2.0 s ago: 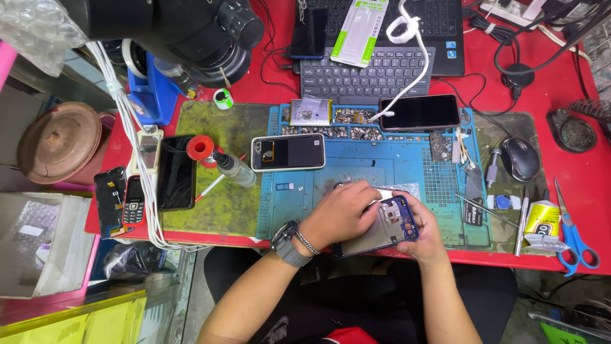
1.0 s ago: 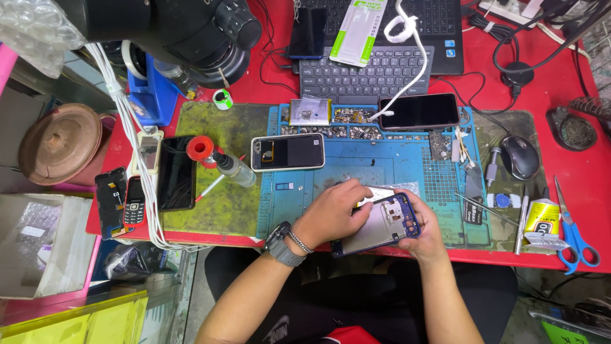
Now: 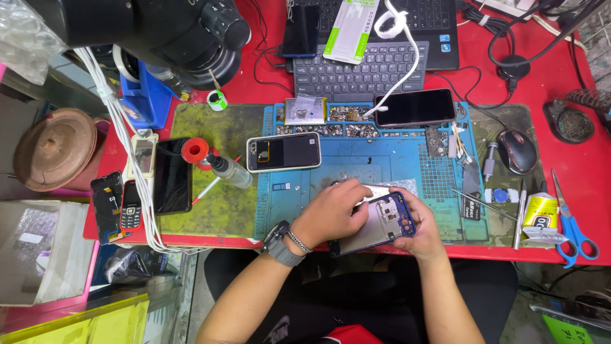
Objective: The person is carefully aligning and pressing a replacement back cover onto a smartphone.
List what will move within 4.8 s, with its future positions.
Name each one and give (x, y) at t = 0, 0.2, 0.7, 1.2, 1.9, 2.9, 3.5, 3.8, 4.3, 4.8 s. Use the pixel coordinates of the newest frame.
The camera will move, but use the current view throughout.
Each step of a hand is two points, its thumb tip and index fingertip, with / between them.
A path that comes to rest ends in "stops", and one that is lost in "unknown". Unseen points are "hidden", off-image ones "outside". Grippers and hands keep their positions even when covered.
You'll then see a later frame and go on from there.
blue phone back housing: (373, 225) (372, 224) (372, 224) (376, 228) (389, 206) (400, 242) (394, 237) (396, 247) (468, 191) (458, 193)
opened smartphone body with battery: (376, 192) (376, 192) (376, 192) (376, 192) (376, 192) (376, 192) (376, 192) (376, 192) (370, 203) (377, 198)
left hand: (365, 204)/(368, 198) (364, 205)/(370, 198) (358, 208)/(371, 198) (368, 208)/(374, 200) (371, 195)/(372, 187) (379, 229)/(381, 220) (370, 229)/(371, 218) (373, 244)/(374, 232) (353, 225)/(341, 189) (354, 219)/(352, 192)
right hand: (392, 248)/(391, 191) (389, 249)/(390, 191) (386, 249)/(388, 192) (394, 249)/(389, 190) (405, 216)/(394, 196) (419, 265)/(405, 241) (412, 258)/(391, 237) (424, 264)/(383, 246) (478, 219)/(449, 184) (470, 221)/(445, 192)

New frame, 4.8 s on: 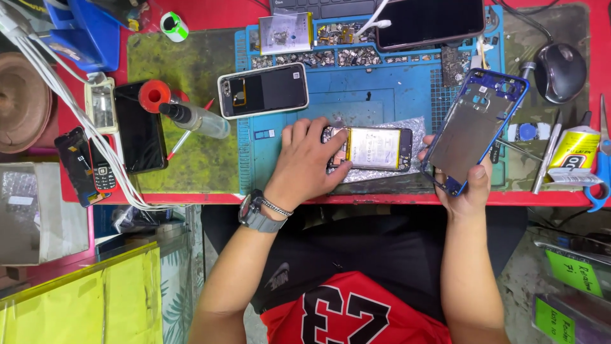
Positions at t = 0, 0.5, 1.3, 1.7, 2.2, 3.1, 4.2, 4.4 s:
blue phone back housing: (475, 131) (473, 131) (470, 133) (460, 127) (364, 144) (365, 146) stops
left hand: (348, 166)/(345, 135) (347, 163)/(344, 136) (346, 167)/(342, 155) (335, 168)/(321, 130) (311, 159)/(324, 133) (328, 159)/(328, 144) (324, 171)/(329, 138) (327, 171)/(331, 142)
right hand: (485, 166)/(458, 130) (483, 161)/(458, 132) (482, 162)/(458, 136) (465, 163)/(448, 130) (379, 171)/(375, 132) (383, 175)/(376, 137) stops

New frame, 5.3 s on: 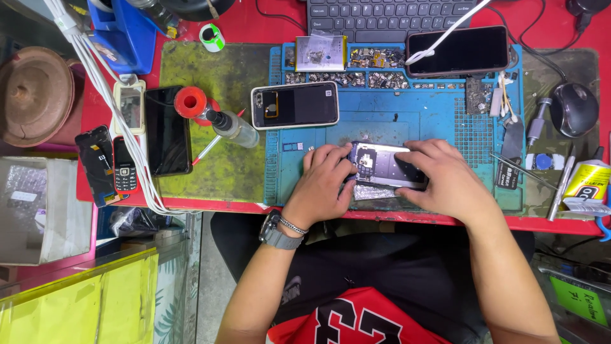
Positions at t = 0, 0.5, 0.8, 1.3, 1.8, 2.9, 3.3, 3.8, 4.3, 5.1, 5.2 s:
blue phone back housing: (390, 166) (383, 162) (385, 156) (410, 154) (401, 168) (409, 167) (407, 168) (426, 157) (443, 159) (447, 164) (447, 162)
opened smartphone body with battery: (389, 168) (383, 165) (385, 158) (410, 157) (401, 174) (408, 172) (406, 174) (423, 161) (442, 163) (447, 167) (447, 165)
left hand: (352, 183)/(353, 174) (355, 172)/(356, 161) (365, 178)/(356, 141) (389, 169)/(367, 114) (413, 156)/(408, 138) (416, 165)/(415, 152) (413, 165)/(411, 155) (438, 161)/(439, 147) (435, 164)/(438, 152) (438, 170)/(438, 159) (441, 169)/(442, 157)
right hand: (403, 193)/(399, 159) (398, 191)/(397, 154) (404, 174)/(394, 145) (420, 171)/(409, 165) (426, 169)/(440, 133) (437, 167)/(437, 156) (437, 168)/(436, 163) (447, 163)/(453, 138) (464, 160)/(468, 143) (454, 161)/(450, 160) (456, 159)/(452, 156)

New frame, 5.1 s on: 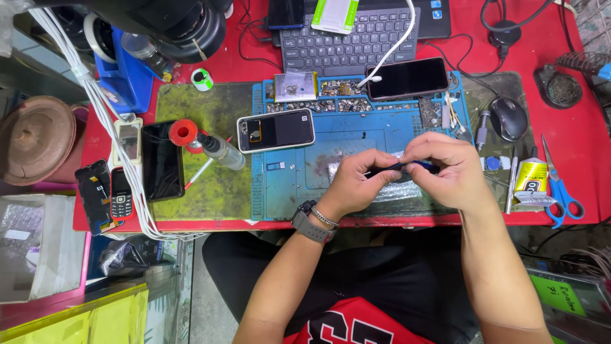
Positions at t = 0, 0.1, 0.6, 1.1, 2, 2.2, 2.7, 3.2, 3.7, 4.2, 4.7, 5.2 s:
blue phone back housing: (403, 167) (403, 166) (401, 172) (376, 156) (392, 167) (385, 168) (390, 174) (390, 174) (392, 172) (394, 172) (411, 172) (408, 171)
opened smartphone body with battery: (403, 169) (403, 168) (401, 175) (376, 160) (392, 170) (385, 172) (389, 176) (390, 176) (390, 175) (392, 176) (410, 175) (408, 172)
left hand: (397, 173)/(396, 164) (399, 172)/(398, 162) (404, 180)/(399, 176) (359, 140)/(358, 137) (385, 177)/(383, 161) (379, 178)/(374, 159) (403, 183)/(399, 169) (402, 181)/(402, 171) (404, 177)/(405, 170) (406, 180)/(403, 155) (396, 178)/(396, 163) (402, 176)/(402, 166)
right hand: (407, 164)/(403, 162) (409, 162)/(405, 160) (418, 171)/(417, 168) (388, 183)/(394, 160) (390, 175)/(396, 159) (407, 176)/(407, 165) (411, 185)/(410, 173) (412, 185)/(414, 178) (412, 179)/(411, 181) (419, 177)/(416, 172) (407, 177)/(402, 162) (411, 177)/(410, 171)

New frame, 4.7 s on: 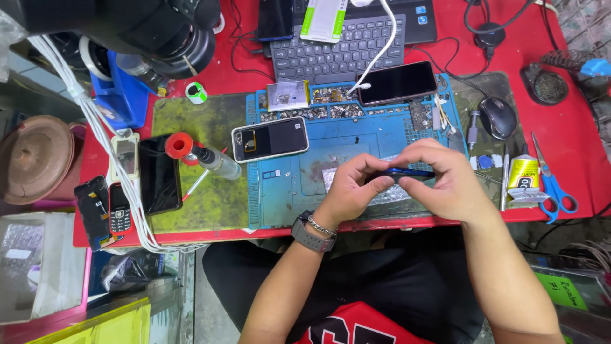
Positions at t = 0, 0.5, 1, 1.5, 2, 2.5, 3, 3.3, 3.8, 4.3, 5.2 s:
blue phone back housing: (403, 174) (400, 172) (404, 171) (401, 170) (398, 166) (391, 178) (387, 179) (381, 173) (375, 174) (372, 175) (363, 179)
opened smartphone body with battery: (402, 177) (401, 174) (404, 172) (401, 172) (396, 172) (391, 181) (387, 181) (382, 178) (375, 178) (372, 178) (363, 181)
left hand: (389, 180)/(388, 165) (394, 178)/(395, 168) (393, 174)/(393, 169) (390, 172)/(391, 168) (374, 167)/(376, 160) (389, 182)/(384, 168) (384, 183)/(382, 173) (376, 178)/(379, 171) (367, 179)/(361, 169) (364, 177)/(362, 164) (369, 183)/(363, 171)
right hand: (399, 178)/(393, 164) (404, 179)/(402, 173) (401, 175)/(400, 170) (398, 172)/(395, 167) (401, 174)/(402, 159) (391, 184)/(392, 173) (394, 184)/(397, 177) (383, 185)/(389, 164) (383, 180)/(378, 173) (379, 182)/(375, 174) (369, 179)/(368, 177)

